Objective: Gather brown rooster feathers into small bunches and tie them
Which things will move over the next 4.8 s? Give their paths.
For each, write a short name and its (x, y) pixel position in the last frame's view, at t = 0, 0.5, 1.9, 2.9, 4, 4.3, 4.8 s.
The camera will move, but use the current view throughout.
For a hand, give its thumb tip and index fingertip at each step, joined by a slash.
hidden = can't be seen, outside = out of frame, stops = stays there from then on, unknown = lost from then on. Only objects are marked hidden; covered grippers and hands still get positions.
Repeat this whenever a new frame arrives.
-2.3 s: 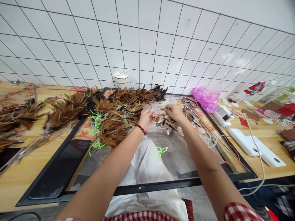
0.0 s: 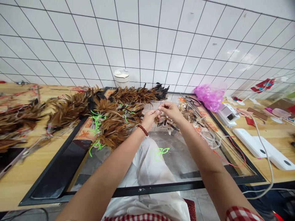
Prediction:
small bunch of brown feathers: (158, 117) (155, 115) (157, 118) (152, 114) (155, 116) (158, 119) (159, 118)
left hand: (161, 109)/(159, 114) (157, 107)/(156, 110) (161, 110)/(160, 114) (153, 106)/(153, 110) (158, 109)/(158, 111) (160, 111)/(160, 113) (163, 111)/(161, 114)
right hand: (159, 107)/(160, 109) (166, 111)/(164, 112) (162, 105)/(160, 106) (162, 111)/(164, 115) (159, 109)/(161, 110) (160, 109)/(160, 110) (157, 109)/(158, 111)

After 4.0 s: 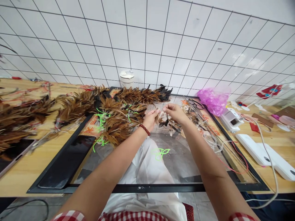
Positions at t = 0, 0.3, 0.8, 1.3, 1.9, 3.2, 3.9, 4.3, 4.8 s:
small bunch of brown feathers: (158, 117) (160, 119) (161, 119) (153, 111) (151, 114) (152, 113) (153, 113) (156, 115) (154, 113)
left hand: (161, 110)/(160, 112) (163, 112)/(163, 114) (165, 112)/(164, 115) (153, 105)/(154, 109) (151, 107)/(152, 111) (154, 108)/(154, 113) (156, 109)/(156, 113) (158, 110)/(158, 115) (155, 108)/(156, 113)
right hand: (162, 110)/(163, 111) (162, 110)/(162, 111) (160, 110)/(161, 112) (162, 122)/(162, 122) (171, 111)/(169, 108) (166, 115)/(165, 110) (161, 114)/(162, 116) (160, 115)/(160, 117) (160, 115)/(162, 110)

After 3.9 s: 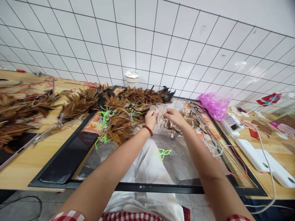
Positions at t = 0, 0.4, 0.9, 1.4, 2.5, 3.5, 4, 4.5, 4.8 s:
small bunch of brown feathers: (156, 113) (159, 116) (157, 113) (161, 118) (162, 119) (163, 123) (163, 119) (159, 118) (157, 115)
left hand: (159, 109)/(159, 114) (161, 111)/(161, 115) (159, 108)/(159, 113) (165, 110)/(164, 115) (165, 112)/(164, 116) (168, 114)/(166, 118) (166, 112)/(165, 117) (161, 110)/(161, 115) (158, 108)/(159, 114)
right hand: (164, 115)/(165, 117) (163, 116)/(163, 118) (164, 115)/(166, 111) (161, 116)/(168, 111) (166, 111)/(164, 109) (166, 114)/(162, 114) (165, 111)/(161, 109) (169, 113)/(166, 112) (165, 118)/(165, 117)

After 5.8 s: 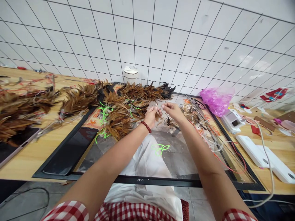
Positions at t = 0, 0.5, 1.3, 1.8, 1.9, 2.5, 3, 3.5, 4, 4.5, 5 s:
left hand: (159, 105)/(158, 110) (164, 108)/(163, 113) (155, 103)/(155, 109) (156, 103)/(156, 109) (156, 103)/(157, 109) (158, 104)/(157, 109) (159, 104)/(159, 108) (154, 105)/(154, 107) stops
right hand: (161, 107)/(161, 108) (162, 107)/(163, 109) (163, 110)/(164, 112) (161, 106)/(165, 105) (159, 106)/(165, 106) (155, 109)/(161, 109) (157, 110)/(162, 109) (170, 121)/(167, 121) (168, 125)/(166, 127) (169, 132)/(164, 129) (168, 135)/(165, 131)

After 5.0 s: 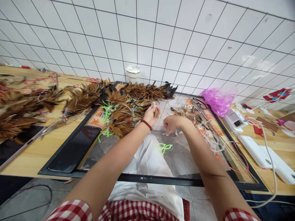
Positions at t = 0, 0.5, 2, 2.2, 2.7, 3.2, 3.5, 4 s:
left hand: (156, 104)/(156, 107) (157, 104)/(157, 108) (161, 104)/(160, 108) stops
right hand: (170, 135)/(167, 130) (169, 128)/(167, 128) (159, 108)/(162, 110) (158, 109)/(161, 111) (161, 106)/(163, 108) stops

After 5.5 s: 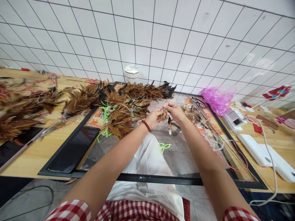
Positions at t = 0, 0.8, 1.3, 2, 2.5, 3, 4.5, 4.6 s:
small bunch of brown feathers: (163, 115) (162, 113) (157, 106) (155, 106) (154, 107) (157, 110) (161, 111) (161, 111)
left hand: (166, 108)/(166, 111) (164, 107)/(163, 112) (158, 99)/(159, 103) (157, 101)/(157, 106) (156, 102)/(156, 106) (160, 103)/(159, 107) (163, 105)/(163, 110) (163, 105)/(162, 110)
right hand: (163, 106)/(164, 109) (161, 105)/(163, 108) (163, 112)/(163, 112) (179, 111)/(176, 112) (174, 131)/(170, 130) (165, 110)/(167, 111) (163, 106)/(163, 106) (163, 106)/(164, 107)

